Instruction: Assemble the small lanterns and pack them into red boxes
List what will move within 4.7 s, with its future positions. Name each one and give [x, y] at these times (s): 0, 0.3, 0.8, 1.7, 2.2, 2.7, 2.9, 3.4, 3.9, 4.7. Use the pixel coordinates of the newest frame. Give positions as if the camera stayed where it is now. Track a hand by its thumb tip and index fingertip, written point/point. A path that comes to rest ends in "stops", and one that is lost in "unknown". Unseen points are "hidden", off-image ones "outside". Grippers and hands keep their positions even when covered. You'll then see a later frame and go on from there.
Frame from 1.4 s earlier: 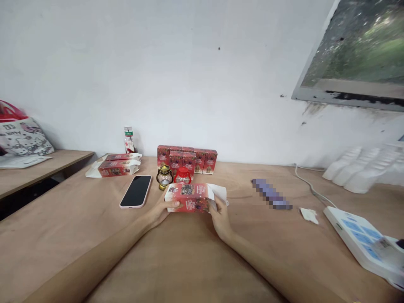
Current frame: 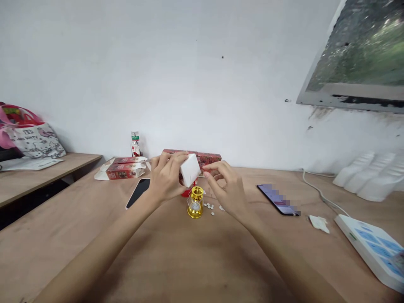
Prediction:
red cardboard lantern box: [181, 169] [184, 173] [187, 177] [187, 190] [123, 157] [114, 173] [113, 177] [109, 182] stops
small gold lantern: [196, 203] [196, 203] [196, 203] [196, 203] [196, 203] [196, 203] [195, 204] [194, 212] [190, 189] [190, 186]
left hand: [187, 174]/[189, 158] [191, 177]/[195, 161] [195, 179]/[200, 167] [197, 209]/[185, 187] [139, 164]/[146, 149] [128, 178]/[134, 164] [125, 188]/[131, 163] [159, 170]/[160, 154] [200, 205]/[193, 190] [199, 195]/[198, 183]
right hand: [206, 174]/[202, 173] [201, 176]/[202, 177] [204, 181]/[206, 180] [216, 187]/[203, 184] [209, 198]/[201, 190] [203, 214]/[188, 192] [201, 213]/[188, 197] [202, 209]/[199, 205] [203, 196]/[201, 190] [202, 185]/[203, 186]

